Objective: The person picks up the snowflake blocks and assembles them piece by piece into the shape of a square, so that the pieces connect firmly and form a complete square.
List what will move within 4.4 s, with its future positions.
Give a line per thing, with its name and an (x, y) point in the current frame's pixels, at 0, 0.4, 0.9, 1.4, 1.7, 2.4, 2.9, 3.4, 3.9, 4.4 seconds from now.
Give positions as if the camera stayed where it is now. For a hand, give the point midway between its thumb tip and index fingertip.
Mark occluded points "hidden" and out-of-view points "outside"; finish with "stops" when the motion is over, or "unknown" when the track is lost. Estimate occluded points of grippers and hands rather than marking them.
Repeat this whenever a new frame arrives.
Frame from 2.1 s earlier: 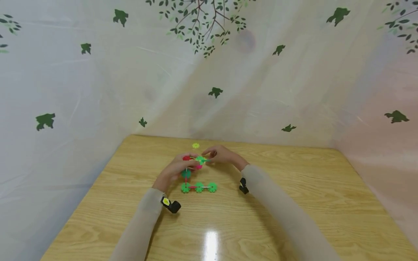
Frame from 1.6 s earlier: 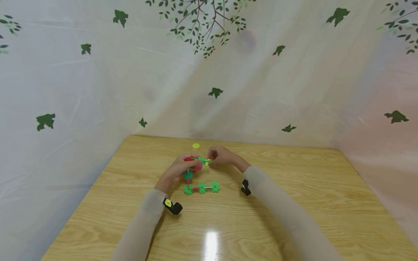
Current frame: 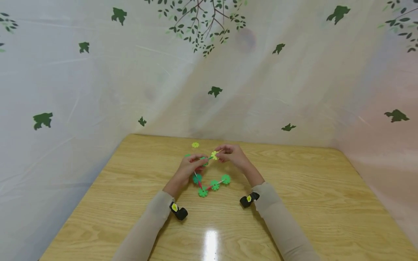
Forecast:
multicolored snowflake block assembly: (197, 179) (198, 181) (197, 180) (198, 180) (197, 180) (192, 180) (186, 180) (186, 179) (189, 180) (209, 183)
yellow snowflake block: (214, 155) (213, 156) (212, 155) (212, 155) (212, 154) (208, 155) (204, 155) (202, 153) (203, 154) (206, 154)
pink snowflake block: (199, 167) (199, 167) (199, 167) (199, 167) (199, 167) (199, 167) (199, 167) (198, 166) (211, 166) (218, 155)
left hand: (208, 159) (209, 159) (209, 158) (209, 157) (209, 156) (204, 155) (201, 155) (199, 154) (200, 155) (205, 158)
right hand: (216, 153) (215, 153) (215, 151) (215, 151) (214, 151) (211, 152) (205, 158) (201, 165) (213, 165) (219, 156)

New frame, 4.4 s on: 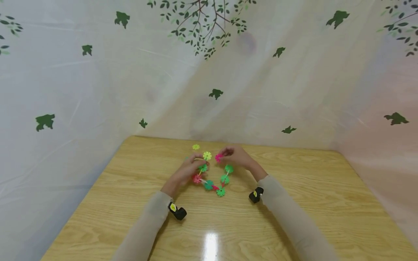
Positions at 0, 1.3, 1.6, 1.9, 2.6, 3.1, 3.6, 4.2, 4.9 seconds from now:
multicolored snowflake block assembly: (209, 186) (219, 186) (220, 188) (221, 190) (218, 192) (217, 194) (220, 193) (216, 197) (217, 201)
yellow snowflake block: (207, 156) (208, 158) (208, 160) (209, 161) (209, 163) (209, 163) (210, 163) (208, 168) (209, 173)
pink snowflake block: (219, 157) (216, 158) (215, 160) (216, 161) (216, 163) (217, 163) (217, 163) (214, 168) (214, 174)
left hand: (206, 160) (208, 161) (208, 162) (209, 163) (209, 164) (210, 164) (209, 164) (208, 170) (208, 174)
right hand: (220, 158) (217, 160) (217, 161) (217, 163) (217, 164) (217, 165) (216, 164) (215, 169) (199, 151)

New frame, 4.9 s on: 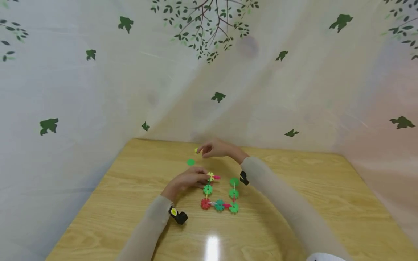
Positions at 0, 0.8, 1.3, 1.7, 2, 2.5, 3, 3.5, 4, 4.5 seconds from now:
multicolored snowflake block assembly: (219, 206) (220, 207) (220, 206) (220, 207) (219, 204) (220, 198) (220, 199) (224, 197) stops
yellow snowflake block: (211, 177) (212, 177) (211, 178) (208, 176) (208, 173) (207, 168) stops
pink snowflake block: (217, 178) (218, 178) (218, 178) (216, 177) (215, 175) (213, 171) stops
green snowflake block: (191, 162) (197, 165) (206, 168) (214, 165) (219, 167) stops
left hand: (210, 177) (211, 178) (212, 177) (215, 176) (215, 174) (214, 170) stops
right hand: (201, 155) (199, 165) (208, 168) (216, 164) (220, 164) (224, 165) (222, 166) stops

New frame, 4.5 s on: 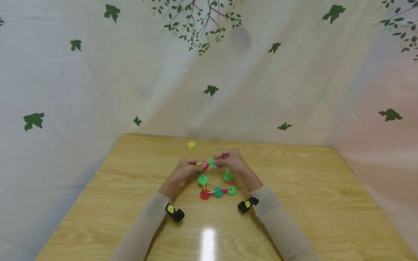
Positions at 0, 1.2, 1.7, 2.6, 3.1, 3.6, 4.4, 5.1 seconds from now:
multicolored snowflake block assembly: (218, 192) (211, 194) (208, 196) (208, 197) (208, 196) stops
green snowflake block: (212, 162) (207, 167) (206, 169) (208, 170) (206, 167) stops
yellow snowflake block: (191, 144) (191, 144) (191, 144) (195, 149) (202, 152) (210, 155) (212, 161) (211, 162)
right hand: (214, 160) (205, 148) (197, 146) (197, 150) (205, 152) (211, 154) (215, 161) (213, 163)

